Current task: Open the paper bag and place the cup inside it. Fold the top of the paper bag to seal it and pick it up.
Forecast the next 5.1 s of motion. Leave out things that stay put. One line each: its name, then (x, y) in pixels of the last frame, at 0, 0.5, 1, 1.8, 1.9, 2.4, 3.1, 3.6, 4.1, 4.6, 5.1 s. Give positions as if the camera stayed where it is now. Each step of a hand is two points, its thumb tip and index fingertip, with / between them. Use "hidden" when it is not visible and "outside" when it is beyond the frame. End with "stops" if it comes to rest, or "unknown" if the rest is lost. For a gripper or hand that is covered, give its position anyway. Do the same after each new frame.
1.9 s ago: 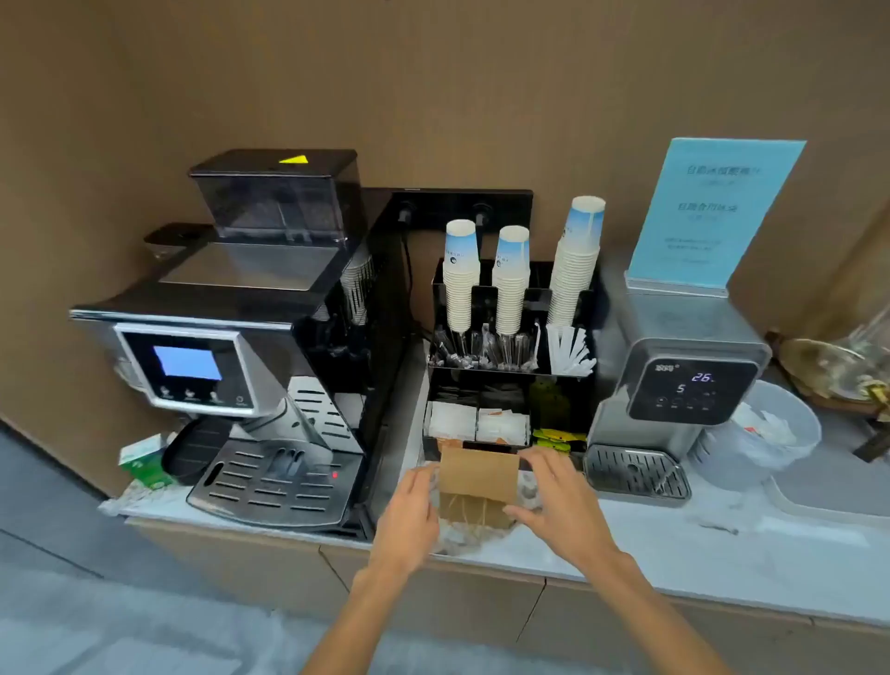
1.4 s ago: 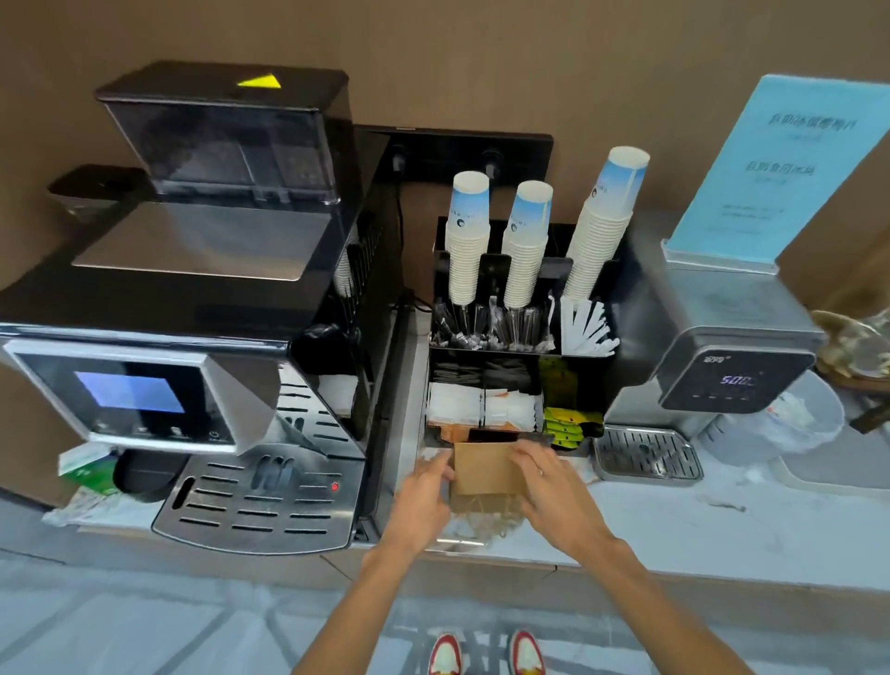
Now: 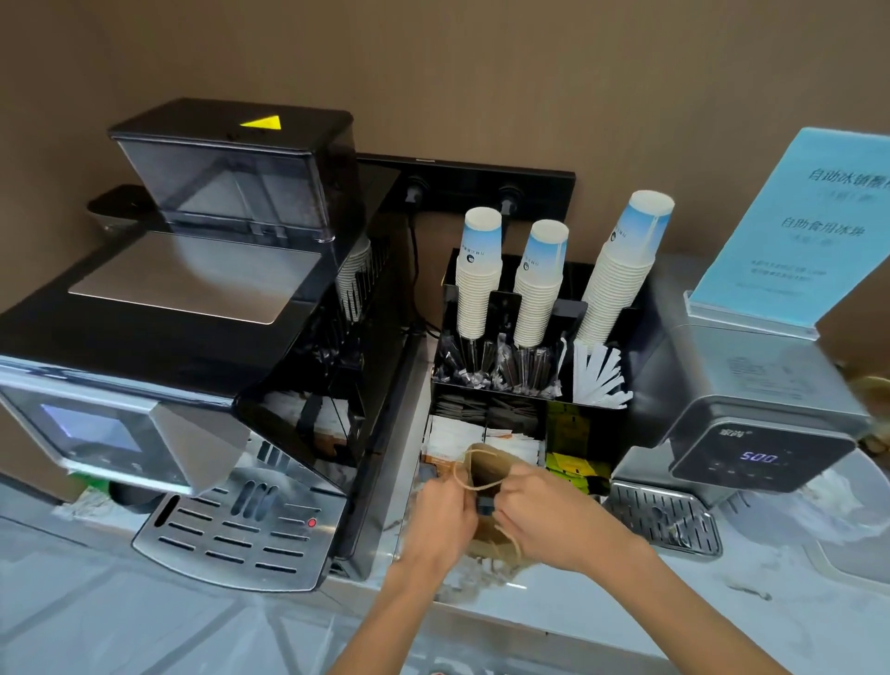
brown paper bag: (494, 505) (516, 507) (538, 517) (542, 508) (543, 506) (545, 510) (540, 510) (536, 503) (522, 528) (522, 532) (520, 536)
blue and white paper cup: hidden (505, 526) (505, 526) (521, 532) (522, 533) (513, 533) (511, 527) (521, 512) hidden hidden hidden
left hand: (457, 488)/(469, 493) (457, 497)/(474, 507) (466, 517)/(471, 494) (483, 524)/(491, 488) (483, 527)/(493, 492) (473, 516)/(493, 471) (473, 502)/(494, 469) (493, 442)/(492, 451) (507, 492)/(507, 485) (518, 519)/(523, 511) (505, 516)/(501, 520)
right hand: (500, 508)/(509, 517) (528, 515)/(520, 522) (520, 562)/(494, 483) (526, 508)/(524, 488) (524, 505)/(520, 483) (517, 530)/(518, 521) (524, 528)/(515, 528) (623, 466)/(613, 483) (548, 501)/(555, 498) (517, 530)/(518, 504) (531, 530)/(539, 532)

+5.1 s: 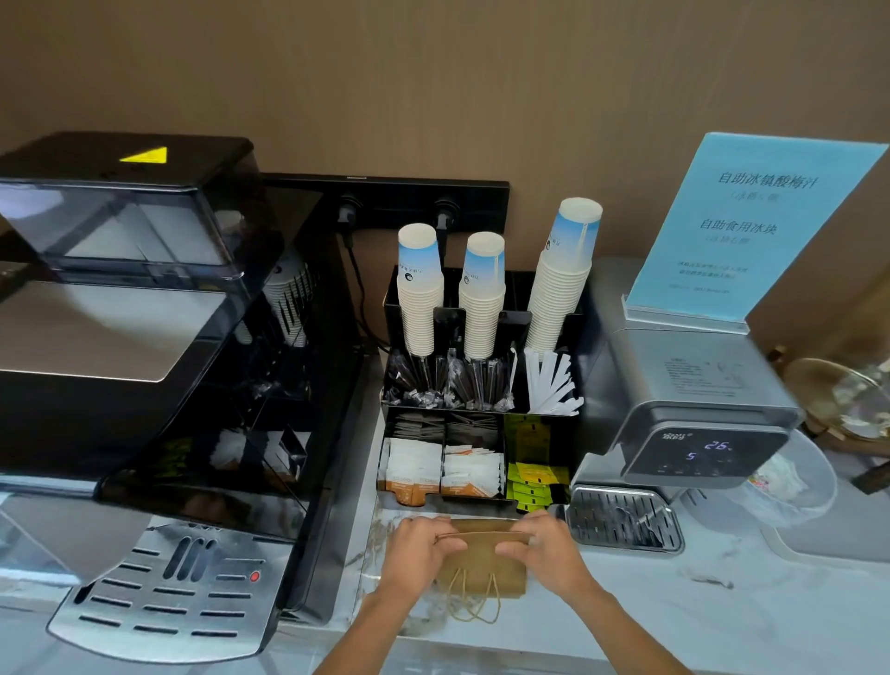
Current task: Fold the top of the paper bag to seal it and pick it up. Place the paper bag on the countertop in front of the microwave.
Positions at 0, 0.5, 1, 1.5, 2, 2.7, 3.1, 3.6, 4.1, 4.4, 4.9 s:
brown paper bag: (483, 558) (482, 548) (501, 395) (585, 212) (642, 284) outside outside outside outside outside outside
left hand: (465, 540)/(463, 544) (450, 528)/(442, 551) (459, 339)/(453, 364) (505, 119)/(497, 140) (586, 193)/(544, 229) outside outside outside outside outside outside
right hand: (492, 551)/(500, 552) (512, 528)/(540, 545) (547, 355)/(541, 358) (671, 130)/(662, 164) (743, 223)/(731, 235) outside outside outside outside outside outside

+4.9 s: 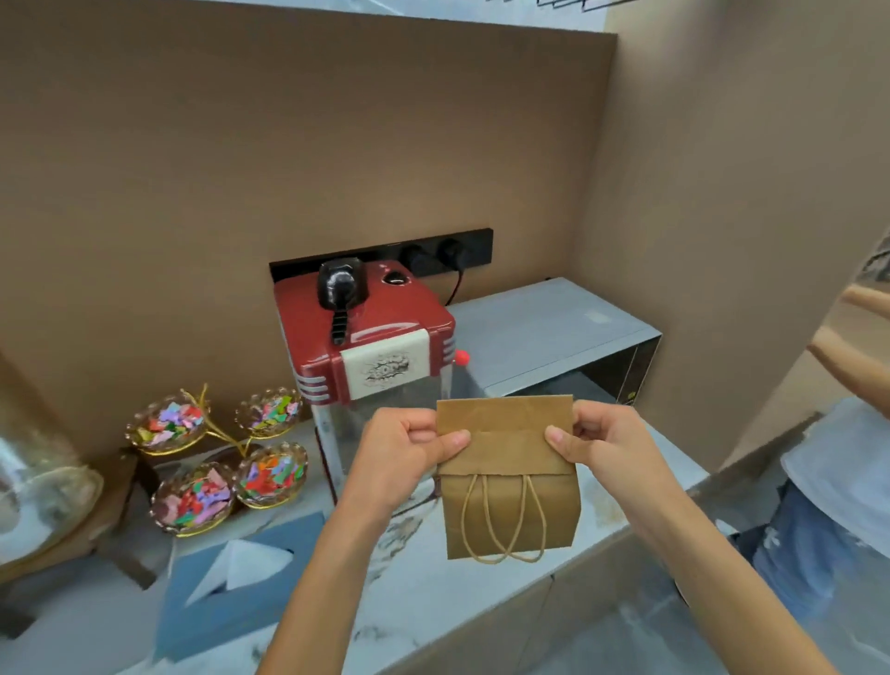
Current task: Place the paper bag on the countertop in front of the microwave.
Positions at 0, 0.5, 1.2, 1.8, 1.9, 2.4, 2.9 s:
brown paper bag: (508, 476) (604, 432) (607, 441) (605, 453) stops
left hand: (464, 439)/(469, 445) (569, 410)/(566, 409) (576, 445)/(586, 445) (580, 448)/(581, 442) (578, 451)/(579, 443) (575, 457)/(578, 453) (572, 457)/(581, 447)
right hand: (545, 432)/(547, 447) (630, 402)/(635, 412) (625, 434)/(634, 435) (612, 431)/(591, 436) (612, 430)/(592, 435) (624, 423)/(603, 430) (636, 419)/(613, 428)

